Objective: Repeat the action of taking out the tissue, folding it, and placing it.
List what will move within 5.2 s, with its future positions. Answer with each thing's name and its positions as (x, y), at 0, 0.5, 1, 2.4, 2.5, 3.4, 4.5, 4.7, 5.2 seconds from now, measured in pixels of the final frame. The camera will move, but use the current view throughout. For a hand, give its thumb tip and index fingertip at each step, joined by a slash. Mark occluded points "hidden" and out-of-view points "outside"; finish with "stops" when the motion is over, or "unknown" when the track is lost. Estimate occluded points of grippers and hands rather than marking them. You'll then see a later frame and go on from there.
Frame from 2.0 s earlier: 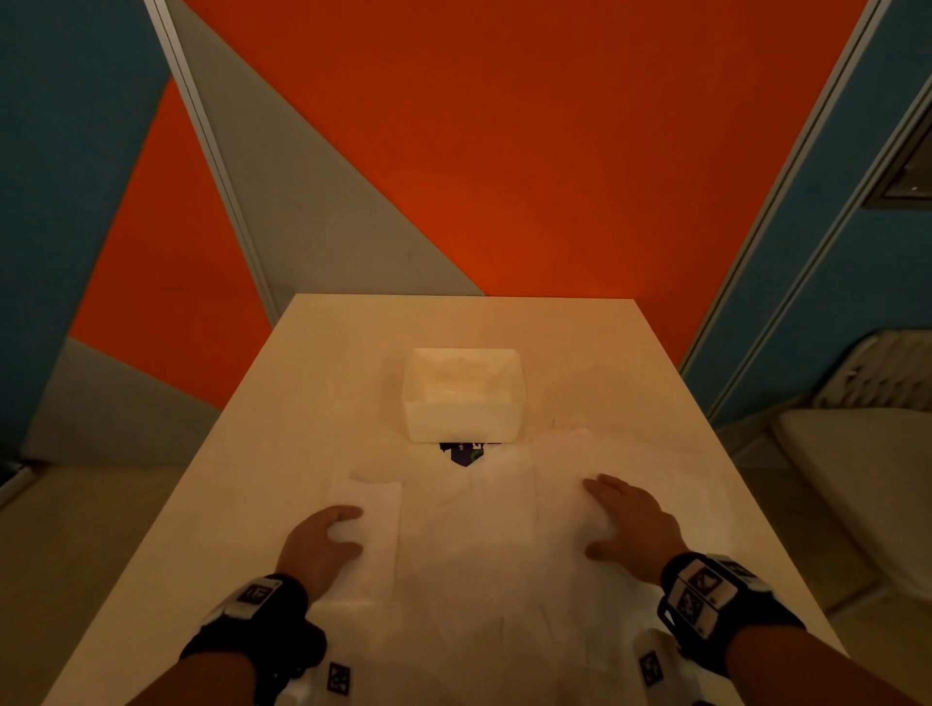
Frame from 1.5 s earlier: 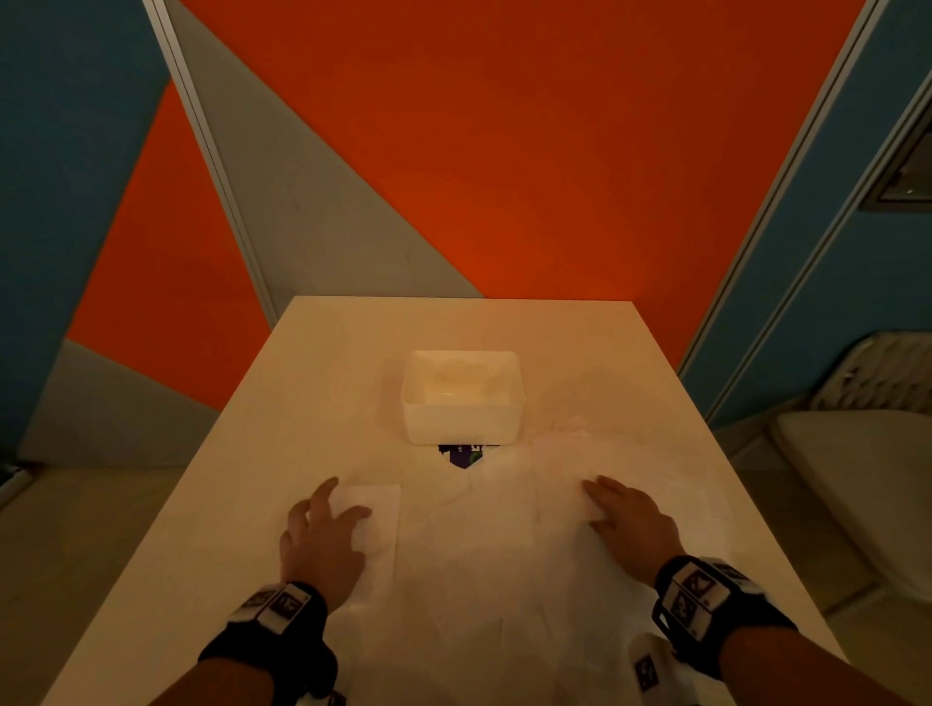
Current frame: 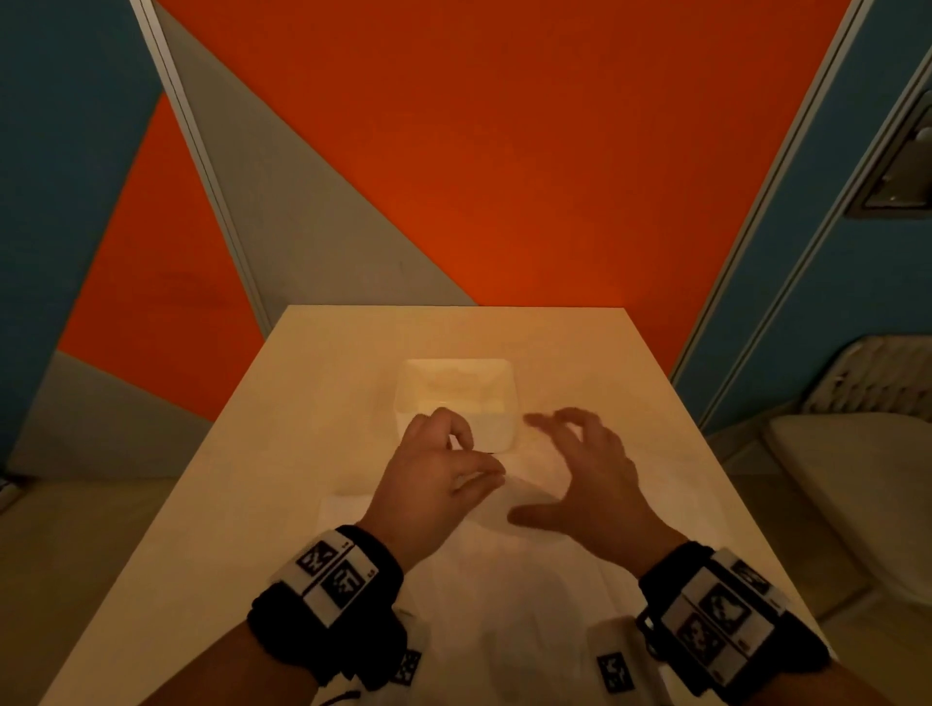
white tissue: (513, 488) (528, 467) (444, 490) (357, 554) (357, 554) hidden hidden hidden hidden
white tissue: hidden hidden hidden hidden (554, 522) (513, 470) (522, 475) (527, 514) (415, 512)
left hand: (506, 475)/(505, 473) (469, 472)/(474, 427) (437, 479)/(445, 449) (355, 555)/(352, 512) (359, 551)/(366, 506) (475, 431)/(499, 492) (469, 470)/(484, 447) (506, 503)/(529, 482) (393, 510)/(405, 484)
right hand: (504, 510)/(524, 414) (570, 433)/(564, 437) (566, 439)/(567, 429) (568, 542)/(566, 486) (566, 526)/(565, 485) (547, 404)/(533, 405) (561, 445)/(563, 414) (541, 452)/(533, 416) (565, 511)/(572, 456)

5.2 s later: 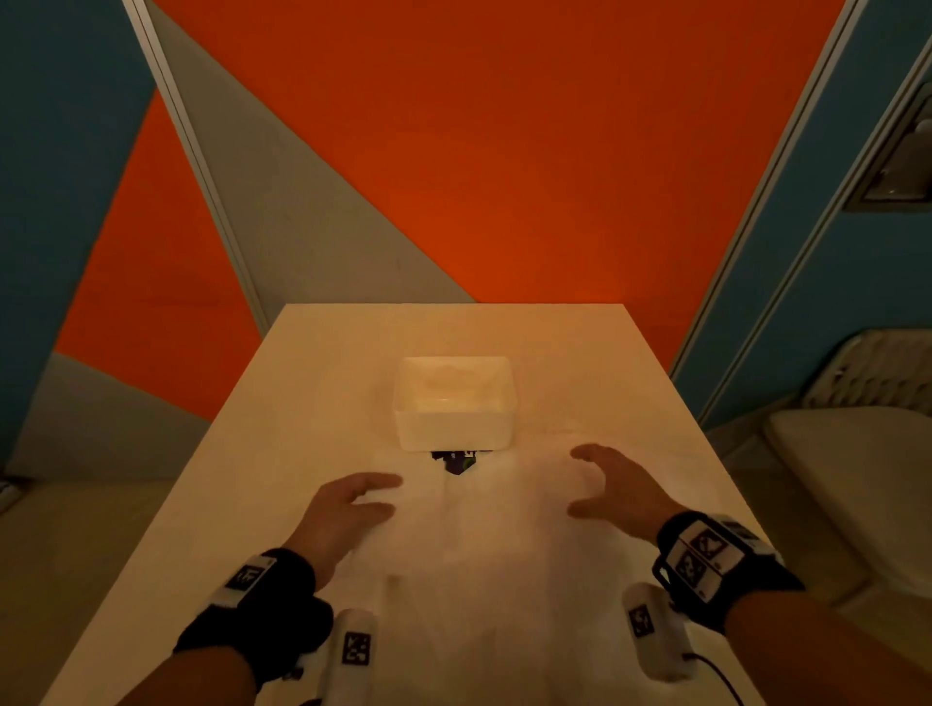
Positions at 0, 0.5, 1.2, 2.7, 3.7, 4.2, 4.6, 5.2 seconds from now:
white tissue: (405, 517) (350, 547) (343, 523) (343, 523) (343, 523) hidden hidden hidden
white tissue: hidden hidden hidden (522, 471) (530, 471) (413, 504) (354, 552) (354, 553)
left hand: (392, 509)/(403, 482) (348, 564)/(353, 535) (370, 548)/(376, 506) (471, 449)/(479, 429) (493, 484)/(510, 427) (405, 494)/(412, 462) (346, 565)/(351, 532) (345, 550)/(346, 514)
right hand: (565, 508)/(571, 453) (573, 548)/(584, 472) (576, 537)/(583, 472) (563, 406)/(549, 411) (556, 408)/(559, 416) (552, 491)/(560, 457) (554, 553)/(576, 479) (557, 555)/(576, 477)

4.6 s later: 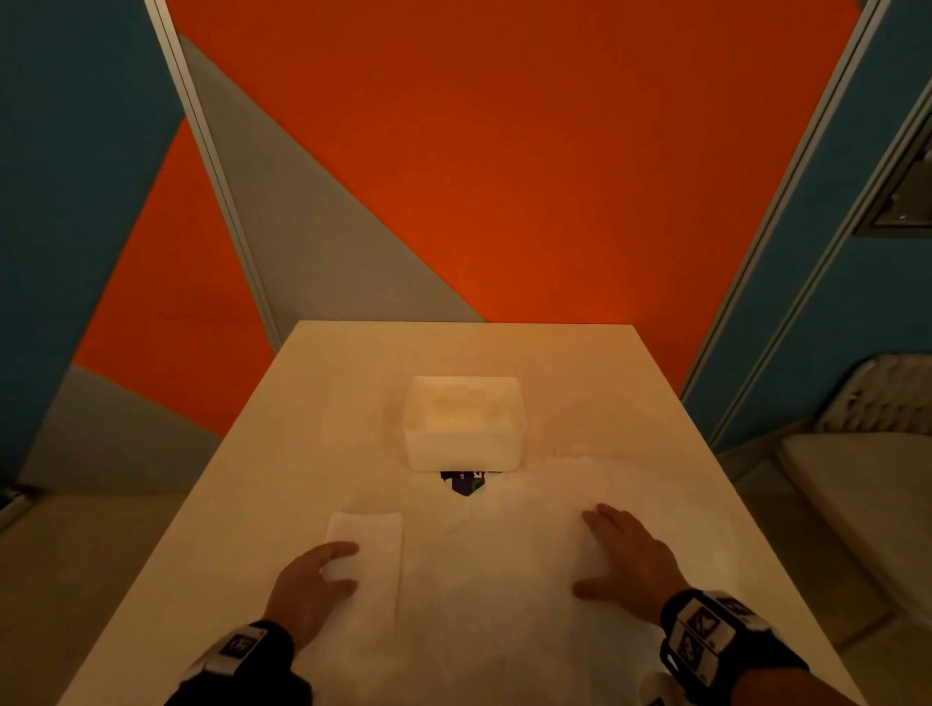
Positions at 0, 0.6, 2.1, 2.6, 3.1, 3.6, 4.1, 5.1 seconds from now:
white tissue: (363, 574) (362, 574) (349, 527) (349, 527) (349, 527) hidden hidden hidden
white tissue: hidden hidden (509, 462) (544, 483) (485, 506) (377, 585) (369, 576) (363, 550)
left hand: (354, 586)/(360, 552) (353, 571)/(355, 533) (448, 471)/(478, 478) (510, 465)/(522, 464) (471, 487)/(477, 467) (372, 593)/(383, 563) (357, 573)/(362, 529) (399, 578)/(390, 526)
right hand: (564, 579)/(586, 502) (568, 581)/(586, 501) (548, 429)/(525, 402) (553, 463)/(526, 460) (572, 450)/(563, 460) (598, 581)/(576, 489) (596, 580)/(571, 493) (584, 542)/(575, 506)

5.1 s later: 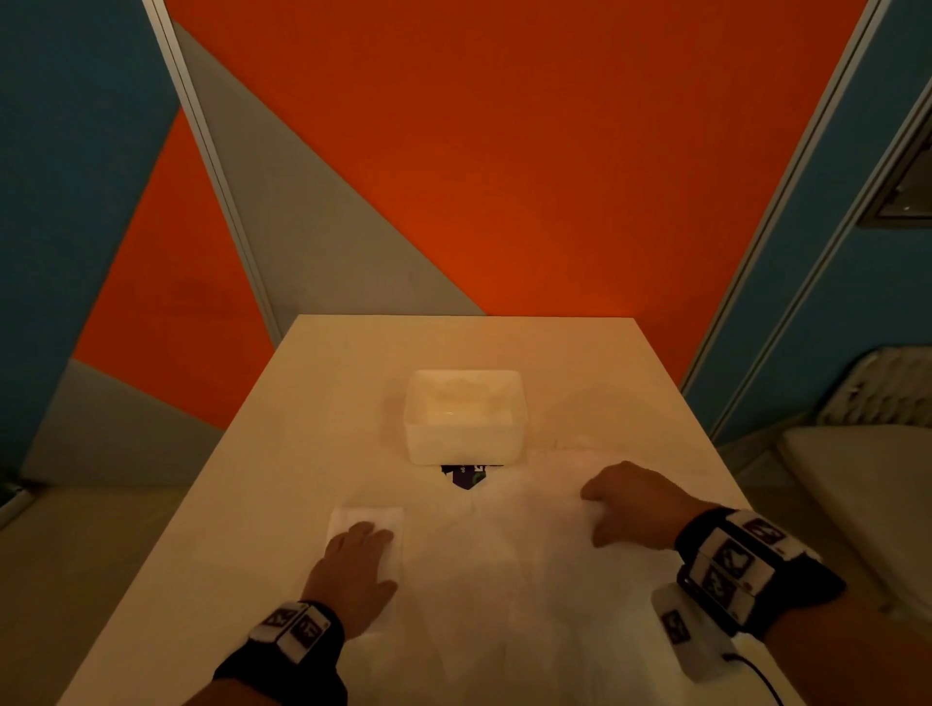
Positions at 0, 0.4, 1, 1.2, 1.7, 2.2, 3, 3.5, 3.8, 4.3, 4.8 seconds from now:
white tissue: (565, 517) (542, 503) (532, 461) (538, 483) (544, 537) (383, 552) (363, 570) (360, 556) (360, 556) (360, 556) hidden
white tissue: hidden hidden hidden hidden hidden hidden hidden hidden (513, 470) (518, 498) (510, 487)
left hand: (400, 571)/(391, 519) (469, 482)/(491, 529) (472, 440)/(491, 421) (445, 422)/(492, 442) (528, 527)/(552, 499) (381, 543)/(383, 506) (360, 571)/(358, 530) (360, 563)/(381, 518) (434, 531)/(427, 490) (472, 463)/(479, 456) (478, 453)/(487, 447)
right hand: (585, 534)/(576, 499) (537, 443)/(535, 445) (583, 441)/(560, 416) (607, 428)/(578, 444) (542, 460)/(532, 421) (563, 588)/(550, 499) (564, 575)/(547, 508) (566, 528)/(546, 511) (550, 454)/(539, 480) (563, 425)/(553, 434) (531, 480)/(533, 483)

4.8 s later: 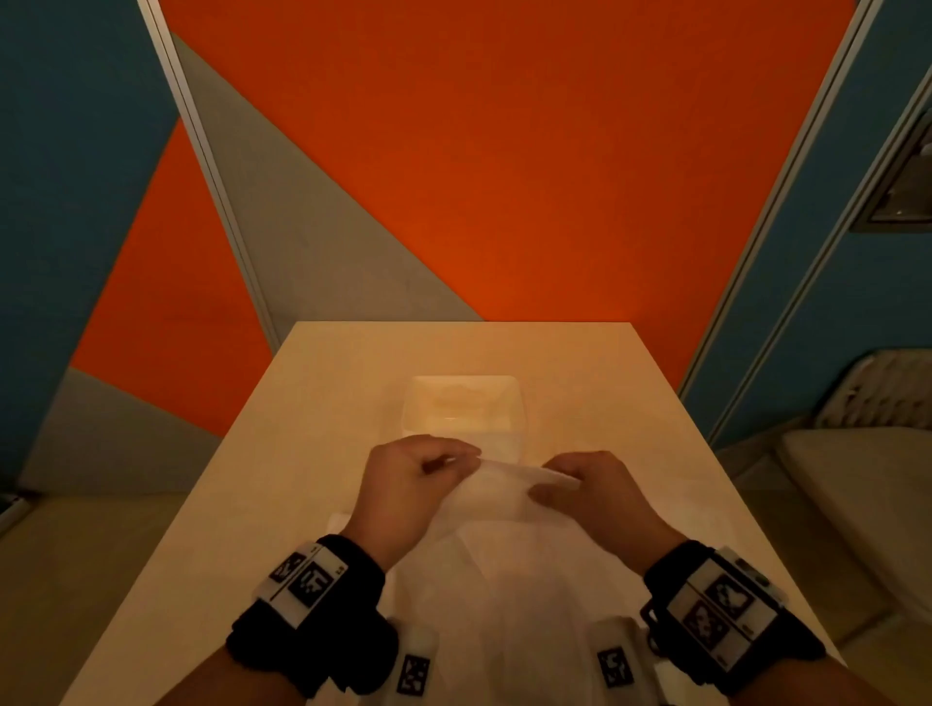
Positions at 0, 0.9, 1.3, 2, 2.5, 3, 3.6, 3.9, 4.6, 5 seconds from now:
white tissue: (502, 493) (374, 575) (360, 576) (357, 554) (357, 554) hidden hidden hidden hidden hidden
white tissue: hidden hidden hidden (576, 523) (555, 498) (527, 481) (525, 481) (531, 499) (409, 566) (359, 585)
left hand: (475, 459)/(484, 453) (369, 561)/(378, 519) (341, 597)/(350, 548) (351, 561)/(381, 515) (461, 526)/(448, 538) (476, 463)/(490, 447) (441, 421)/(479, 435) (474, 489)/(496, 470) (395, 523)/(401, 485) (344, 600)/(353, 554)
right hand: (528, 486)/(530, 489) (584, 551)/(587, 484) (600, 584)/(589, 498) (605, 544)/(607, 520) (558, 462)/(579, 475) (563, 416)/(544, 407) (593, 408)/(561, 439) (559, 453)/(555, 415) (573, 527)/(575, 482) (584, 591)/(580, 497)

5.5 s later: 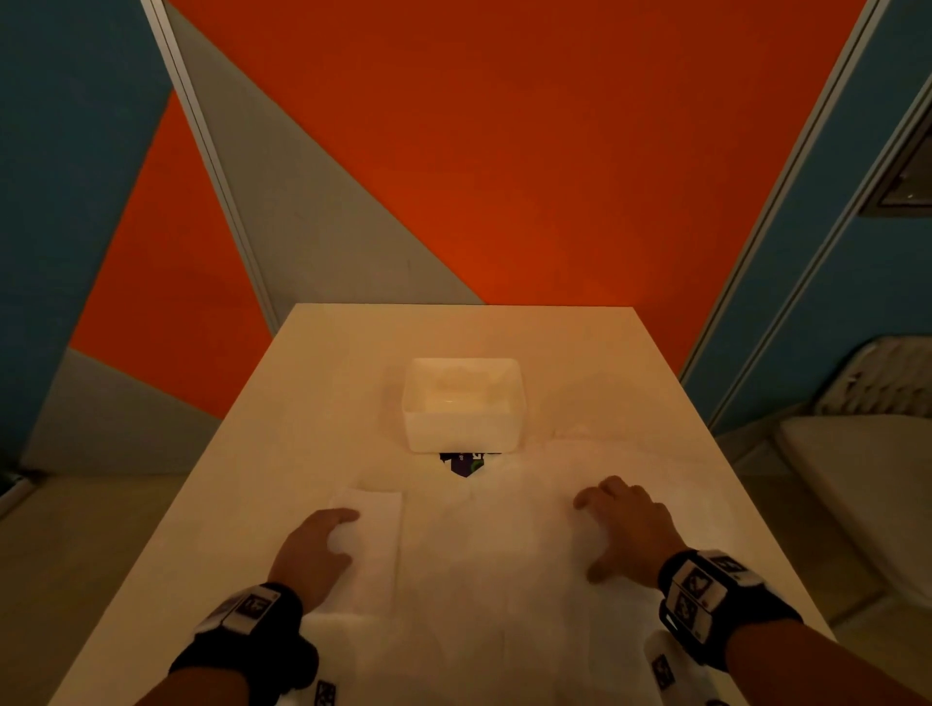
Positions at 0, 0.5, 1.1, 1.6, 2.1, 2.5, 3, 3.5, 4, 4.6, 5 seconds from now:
white tissue: (361, 552) (357, 554) (350, 532) (350, 532) hidden hidden hidden hidden hidden hidden hidden
white tissue: hidden hidden (565, 501) (542, 448) (524, 467) (537, 425) (446, 480) (363, 551) stops
left hand: (342, 561)/(354, 517) (343, 558)/(354, 514) (352, 541)/(359, 500) (482, 467)/(475, 404) (505, 436)/(507, 431) (475, 438)/(488, 394) (438, 474)/(449, 434) (354, 564)/(364, 530) (351, 556)/(357, 517) (371, 549)/(364, 504) (367, 554)/(387, 503)
right hand: (580, 571)/(573, 497) (578, 591)/(561, 508) (596, 474)/(585, 469) (573, 390)/(548, 385) (515, 469)/(532, 378) (581, 393)/(579, 398) (548, 446)/(557, 426) (575, 538)/(582, 472) (579, 534)/(583, 474) (587, 523)/(586, 478) (612, 479)/(611, 495)

